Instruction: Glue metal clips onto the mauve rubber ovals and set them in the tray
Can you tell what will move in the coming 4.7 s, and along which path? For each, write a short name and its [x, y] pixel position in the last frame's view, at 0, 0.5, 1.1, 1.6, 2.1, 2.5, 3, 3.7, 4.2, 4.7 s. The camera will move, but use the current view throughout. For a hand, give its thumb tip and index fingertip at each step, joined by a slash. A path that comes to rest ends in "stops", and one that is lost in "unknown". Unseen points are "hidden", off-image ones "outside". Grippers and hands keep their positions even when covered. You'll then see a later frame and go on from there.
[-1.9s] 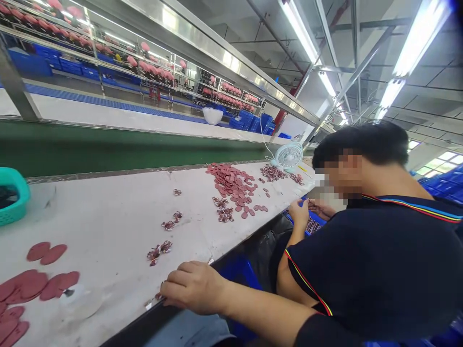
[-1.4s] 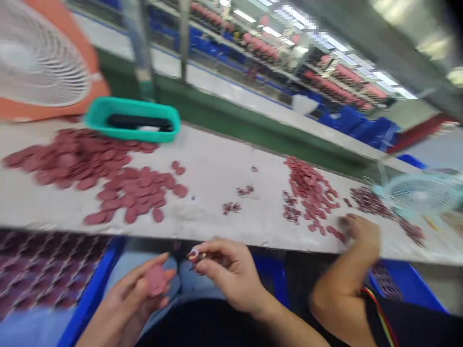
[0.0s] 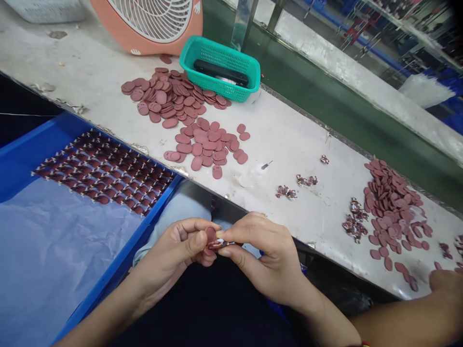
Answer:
mauve rubber oval: [210, 237] [208, 249] [204, 237] [202, 233] [197, 234] [191, 233] [180, 216] [93, 212] [96, 207] [82, 207]
shiny metal clip: [218, 243] [215, 263] [210, 246] [207, 239] [200, 240] [195, 239] [166, 227] [82, 217] [87, 211] [72, 204]
left hand: [210, 236]/[217, 234] [211, 246]/[218, 241] [211, 229]/[217, 232] [210, 225]/[217, 229] [203, 224]/[215, 227] [199, 223]/[213, 225] [195, 230]/[187, 229] [98, 209]/[95, 210] [106, 204]/[99, 205] [169, 174]/[172, 163]
right hand: [223, 247]/[215, 240] [223, 262]/[209, 257] [218, 247]/[209, 244] [217, 242]/[209, 236] [218, 246]/[214, 221] [214, 239]/[208, 234] [200, 226]/[189, 222] [214, 230]/[202, 229] [232, 220]/[224, 217] [240, 185]/[254, 177]

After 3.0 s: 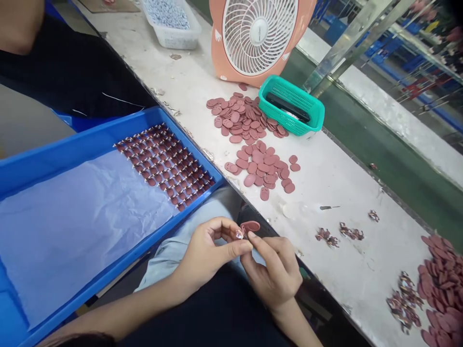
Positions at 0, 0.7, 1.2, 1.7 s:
mauve rubber oval: [250, 227] [149, 190] [151, 186] [158, 186]
shiny metal clip: [241, 233] [141, 191] [145, 187] [154, 182]
left hand: [254, 244]/[239, 239] [151, 188]/[148, 188] [157, 186]/[151, 184] [224, 180]/[230, 171]
right hand: [249, 240]/[249, 233] [256, 248]/[250, 243] [274, 244]/[271, 239] [288, 212]/[302, 209]

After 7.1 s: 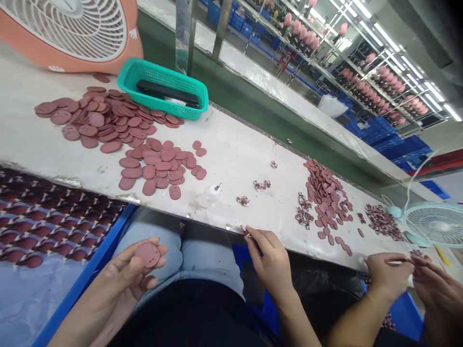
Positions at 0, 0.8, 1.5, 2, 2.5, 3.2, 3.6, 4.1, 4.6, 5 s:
mauve rubber oval: [148, 254] [151, 272] [155, 272] [153, 283] [155, 280] [155, 283] [139, 286] [127, 290] [115, 259] [96, 256]
shiny metal clip: [246, 232] [163, 267] [159, 279] [160, 299] [161, 294] [158, 292] [146, 291] [133, 298] [114, 272] [79, 273]
left hand: [155, 253]/[158, 240] [157, 266]/[171, 268] [158, 269]/[167, 272] [158, 287]/[167, 289] [161, 280]/[169, 281] [159, 281]/[168, 280] [142, 285]/[162, 283] [130, 289]/[148, 290] [119, 278]/[128, 266] [106, 265]/[104, 270]
right hand: [250, 239]/[245, 231] [172, 276]/[163, 269] [171, 278]/[154, 279] [173, 296]/[155, 297] [174, 290]/[159, 293] [170, 303]/[154, 281] [160, 297]/[152, 284] [147, 300]/[142, 297] [146, 268]/[132, 262] [114, 281]/[101, 273]

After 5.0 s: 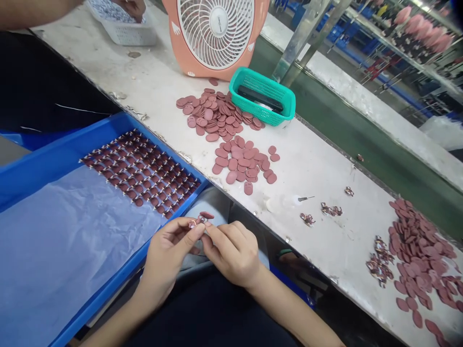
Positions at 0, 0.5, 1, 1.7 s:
mauve rubber oval: [206, 216] [144, 207] [149, 207] [165, 207]
shiny metal clip: [197, 224] [137, 207] [143, 206] [161, 203]
mauve rubber oval: [231, 177] [231, 177] [231, 177] [244, 232]
translucent needle-tip glue bottle: [281, 203] [281, 203] [281, 203] [268, 228]
left hand: [205, 225]/[198, 227] [148, 205]/[142, 209] [163, 192]/[154, 185] [243, 233]/[239, 228]
right hand: [207, 240]/[204, 230] [238, 244]/[232, 235] [278, 227]/[293, 214] [246, 239]/[254, 223]

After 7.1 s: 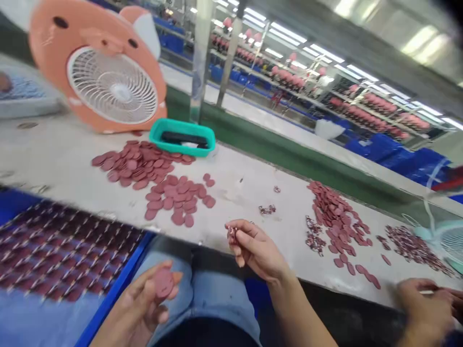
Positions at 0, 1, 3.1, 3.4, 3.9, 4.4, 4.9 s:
mauve rubber oval: [163, 282] [158, 303] hidden [170, 299] [151, 298] [136, 289] [102, 289]
shiny metal clip: [232, 234] [163, 295] [194, 293] [172, 306] [156, 303] [134, 298] [83, 307]
left hand: [159, 280]/[165, 272] [162, 296]/[177, 293] unknown
right hand: [237, 232]/[227, 230] [175, 305]/[173, 295] [191, 306]/[188, 303] [189, 310]/[180, 310] [176, 317]/[171, 276] [168, 295]/[160, 290] [127, 307]/[115, 301]

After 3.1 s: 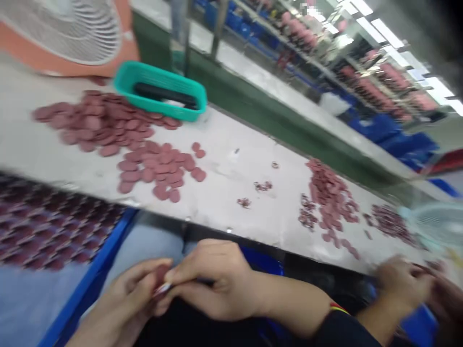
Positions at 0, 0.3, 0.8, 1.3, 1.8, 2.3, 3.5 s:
mauve rubber oval: hidden [129, 297] [97, 301] [70, 292] [30, 286] [32, 296] outside
shiny metal clip: [164, 287] [126, 313] [102, 309] [56, 312] outside [11, 306] outside
right hand: [166, 294]/[163, 290] [161, 301]/[147, 305] [142, 312]/[135, 266] [137, 283]/[123, 279] [91, 291]/[69, 289] [161, 268]/[140, 267] [228, 175]/[232, 173]

